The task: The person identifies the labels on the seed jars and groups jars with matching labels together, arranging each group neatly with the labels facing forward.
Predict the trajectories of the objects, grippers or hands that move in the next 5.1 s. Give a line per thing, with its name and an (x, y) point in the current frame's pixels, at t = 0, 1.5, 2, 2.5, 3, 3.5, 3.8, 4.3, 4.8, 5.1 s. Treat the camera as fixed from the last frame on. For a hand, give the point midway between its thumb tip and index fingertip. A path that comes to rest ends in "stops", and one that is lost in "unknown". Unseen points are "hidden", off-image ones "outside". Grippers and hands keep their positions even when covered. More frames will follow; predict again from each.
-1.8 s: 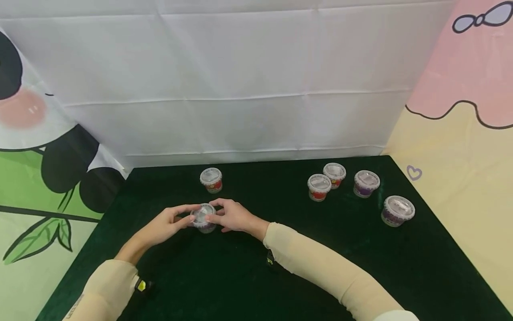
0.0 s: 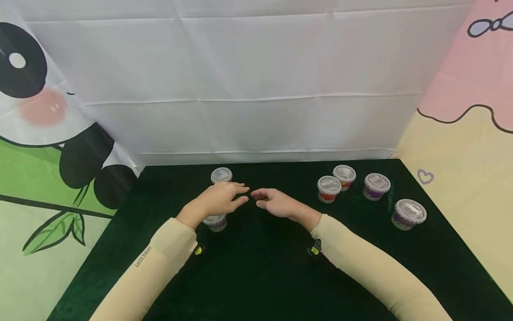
red-label seed jar: (329, 189) (329, 189) (328, 189) (328, 189) (328, 190) (328, 189) (328, 189) (326, 182) (307, 179) (291, 181)
left hand: (242, 193) (315, 177) (316, 179) (316, 181) (316, 181) (317, 181) (317, 180) (315, 171) (294, 163) (276, 164)
right hand: (247, 197) (331, 181) (328, 179) (326, 180) (327, 181) (327, 181) (327, 180) (328, 172) (309, 166) (296, 172)

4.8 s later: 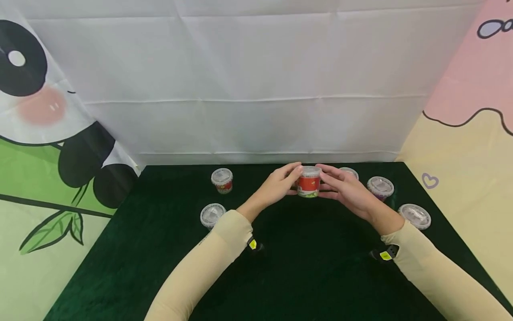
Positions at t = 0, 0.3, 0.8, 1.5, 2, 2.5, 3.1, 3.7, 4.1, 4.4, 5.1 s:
red-label seed jar: (309, 182) (292, 184) (275, 189) (271, 192) (271, 192) (271, 191) (272, 190) (270, 191) (273, 188) stops
left hand: (295, 165) (277, 166) (260, 171) (256, 173) (257, 174) (257, 173) (259, 173) (261, 174) (260, 172) stops
right hand: (311, 169) (297, 174) (283, 179) (278, 181) (278, 180) (276, 178) (275, 178) (273, 179) (275, 175) stops

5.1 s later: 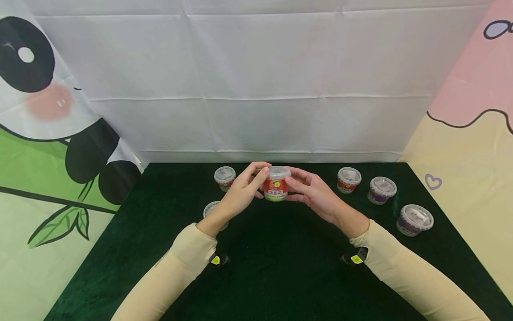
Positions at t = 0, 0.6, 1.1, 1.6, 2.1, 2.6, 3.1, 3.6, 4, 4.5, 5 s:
red-label seed jar: (277, 184) (276, 185) (276, 185) (273, 181) (262, 168) (253, 163) (249, 170) (248, 175) stops
left hand: (261, 168) (262, 170) (260, 169) (258, 166) (249, 153) (241, 149) (236, 159) (237, 171) stops
right hand: (278, 173) (277, 174) (276, 174) (274, 171) (262, 158) (254, 154) (249, 161) (247, 170) stops

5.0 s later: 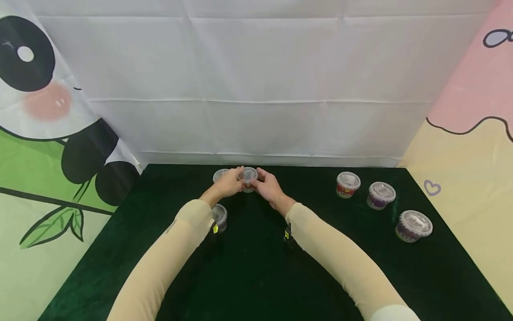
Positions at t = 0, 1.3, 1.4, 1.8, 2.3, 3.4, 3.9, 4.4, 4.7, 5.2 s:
left hand: (237, 174) (233, 176) (234, 177) (231, 174) (240, 177) (306, 184) (345, 193) (383, 205) (389, 210) (397, 218)
right hand: (246, 174) (243, 177) (243, 177) (243, 177) (252, 177) (333, 200) (388, 190) (404, 202) (404, 207) (404, 211)

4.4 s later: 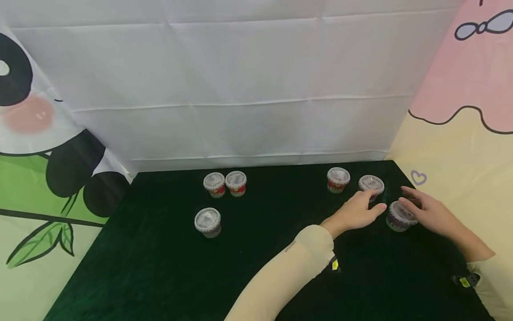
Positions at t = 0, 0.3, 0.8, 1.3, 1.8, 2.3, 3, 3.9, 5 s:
purple-label seed jar: (402, 216) (401, 216) (402, 215) (404, 214) (405, 215) (404, 217) (398, 210) (370, 193) (302, 175)
left hand: (372, 197) (378, 202) (386, 209) (388, 211) (387, 213) (387, 212) (382, 203) (357, 187) (287, 167)
right hand: (392, 194) (393, 199) (393, 202) (393, 205) (395, 206) (398, 206) (393, 199) (365, 182) (305, 162)

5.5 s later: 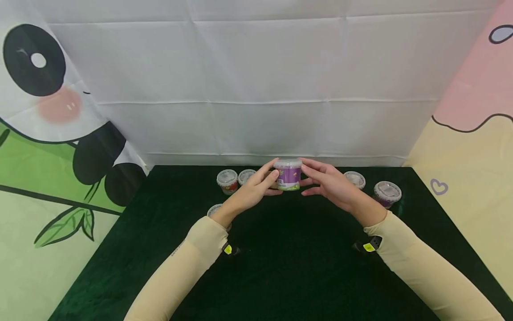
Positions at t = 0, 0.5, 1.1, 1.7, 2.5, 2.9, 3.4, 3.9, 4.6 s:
purple-label seed jar: (288, 175) (276, 180) (276, 182) (277, 183) (277, 184) (274, 185) (273, 185) (272, 186) (269, 186)
left hand: (272, 164) (261, 170) (261, 172) (261, 174) (261, 174) (261, 174) (258, 172) (256, 171) (254, 171)
right hand: (293, 163) (282, 168) (280, 172) (281, 172) (281, 172) (276, 175) (275, 173) stops

